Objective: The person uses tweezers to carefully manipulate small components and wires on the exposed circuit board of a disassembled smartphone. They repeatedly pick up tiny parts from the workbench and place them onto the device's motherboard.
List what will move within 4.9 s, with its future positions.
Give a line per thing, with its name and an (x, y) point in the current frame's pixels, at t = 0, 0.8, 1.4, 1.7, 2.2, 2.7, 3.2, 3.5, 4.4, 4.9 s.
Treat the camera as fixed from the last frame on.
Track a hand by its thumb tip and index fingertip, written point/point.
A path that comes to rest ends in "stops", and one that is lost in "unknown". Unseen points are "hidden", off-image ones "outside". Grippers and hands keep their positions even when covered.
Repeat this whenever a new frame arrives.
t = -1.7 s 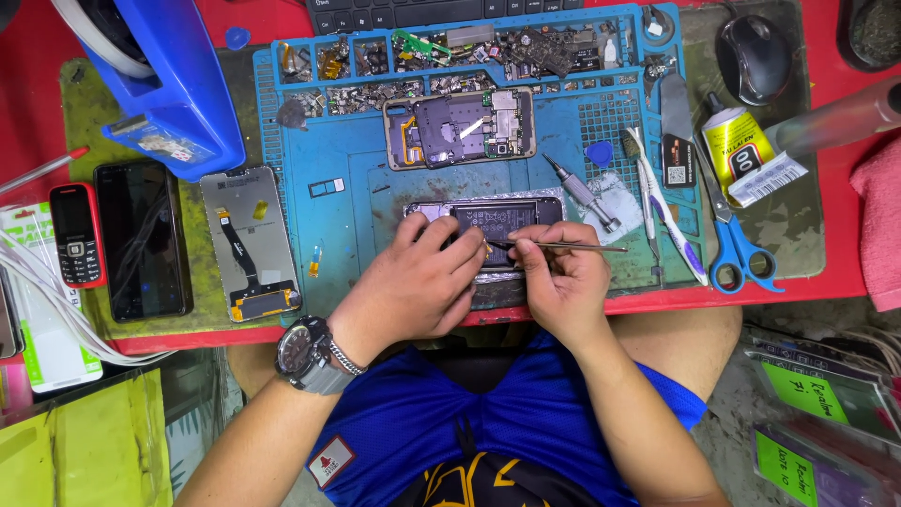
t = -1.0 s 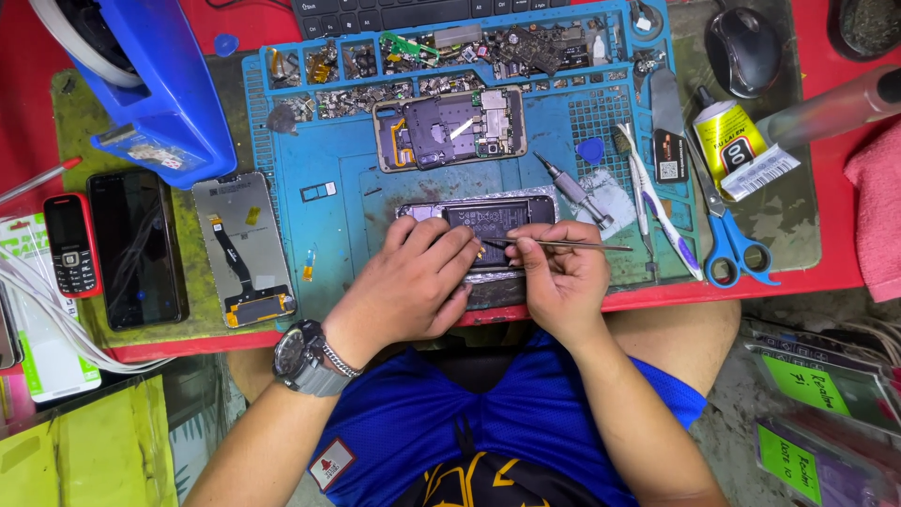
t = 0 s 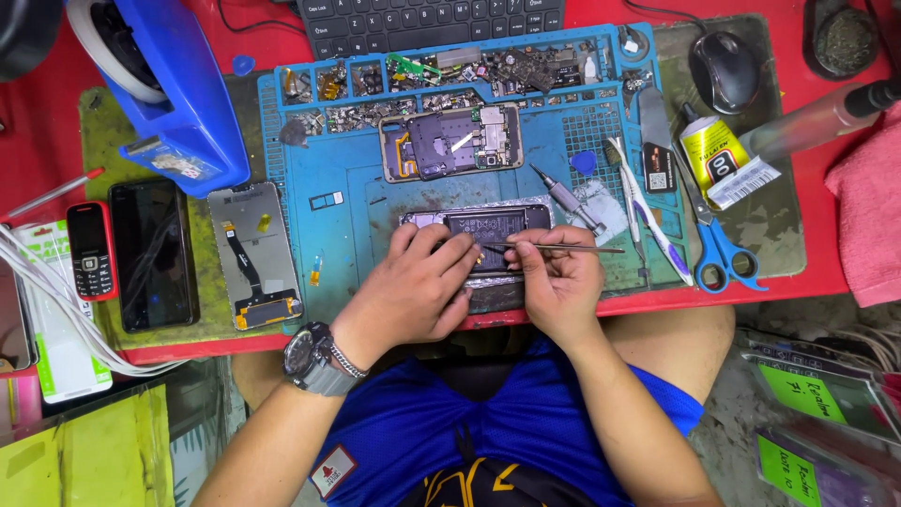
metal tweezers: (558, 246) (556, 249) (554, 247) (537, 270) (435, 319) (418, 317) (431, 313) stops
left hand: (468, 290)/(476, 252) (466, 295)/(474, 251) (445, 309)/(448, 269) (335, 302)/(333, 273) (357, 335)/(356, 309) (358, 341)/(354, 313) (358, 341)/(355, 312) (359, 341)/(355, 312) (362, 332)/(357, 304) (362, 332)/(360, 303)
right hand: (525, 242)/(542, 239) (525, 243)/(543, 240) (524, 243)/(543, 239) (529, 267)/(545, 259) (399, 311)/(409, 308) (391, 311)/(395, 307) (403, 311)/(410, 304) (401, 311)/(411, 304) (393, 314)/(402, 310) (393, 312)/(402, 309)

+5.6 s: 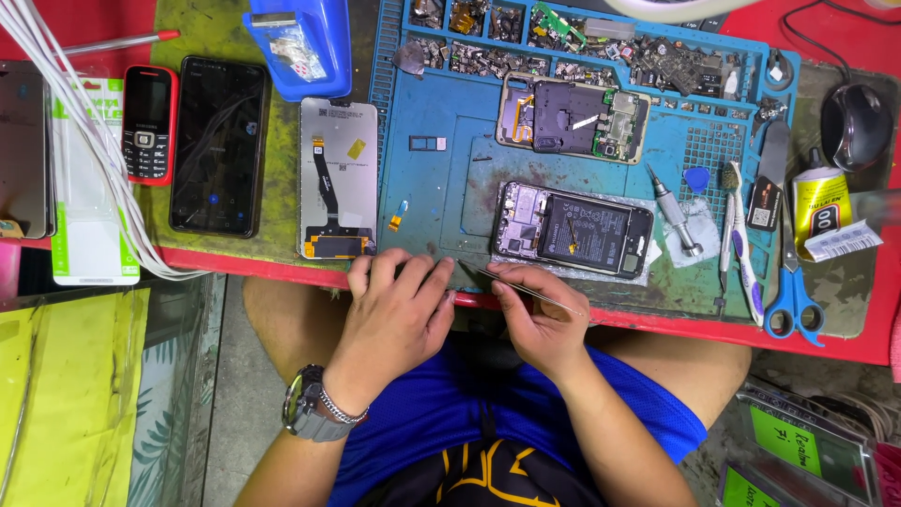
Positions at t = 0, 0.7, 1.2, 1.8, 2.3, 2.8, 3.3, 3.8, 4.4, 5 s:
metal tweezers: (529, 292) (532, 290) (530, 296) (533, 295) (529, 295) (548, 275) (569, 288) (614, 338) (626, 350) (626, 352)
left hand: (449, 294)/(452, 263) (455, 272)/(455, 264) (453, 276)/(454, 264) (453, 273)/(455, 264) (453, 274)/(455, 264) (470, 284)/(479, 263) (513, 292)/(515, 288) (526, 324)/(521, 314) (538, 343)/(534, 334) (537, 345)/(534, 336)
right hand: (495, 282)/(506, 281) (497, 283)/(507, 282) (492, 283)/(502, 284) (498, 284)/(508, 285) (493, 281)/(504, 282) (541, 277)/(545, 272) (565, 290)/(570, 278) (603, 349)/(616, 332) (604, 361)/(624, 345) (602, 360)/(623, 347)

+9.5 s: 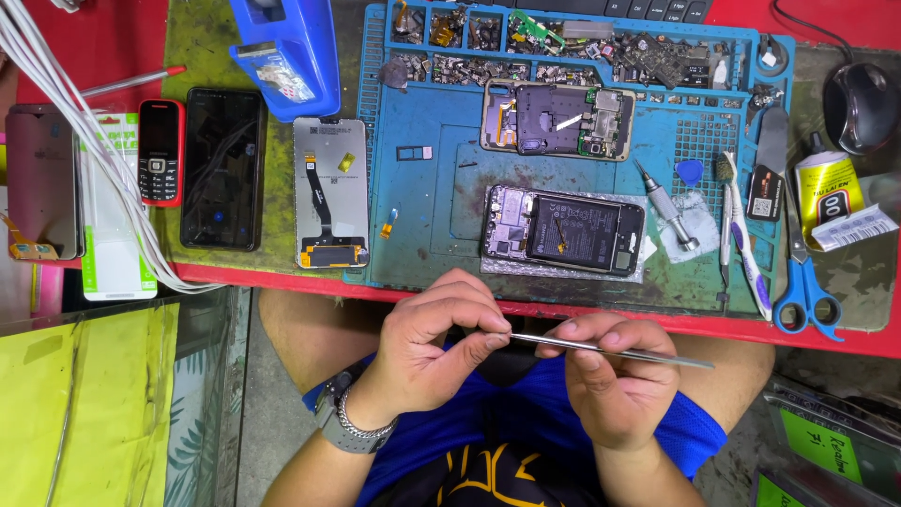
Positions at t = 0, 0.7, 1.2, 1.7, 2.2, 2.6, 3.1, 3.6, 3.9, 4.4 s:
metal tweezers: (610, 351) (609, 355) (609, 354) (607, 348) (608, 351) (606, 350) (624, 335) (658, 375) (660, 383) (660, 386)
left hand: (505, 337)/(503, 332) (504, 346)/(506, 341) (505, 350)/(506, 345) (507, 349)/(506, 348) (507, 347)/(506, 346) (505, 349)/(507, 344) (527, 341)/(527, 335) (541, 352)/(540, 342) stops
right hand: (584, 354)/(608, 344) (581, 363)/(601, 350) (580, 362)/(600, 348) (583, 358)/(602, 342) (582, 362)/(602, 346) (580, 360)/(598, 345) (568, 346)/(603, 326) (588, 372)/(629, 366) (590, 379)/(630, 373) (585, 371)/(621, 370)

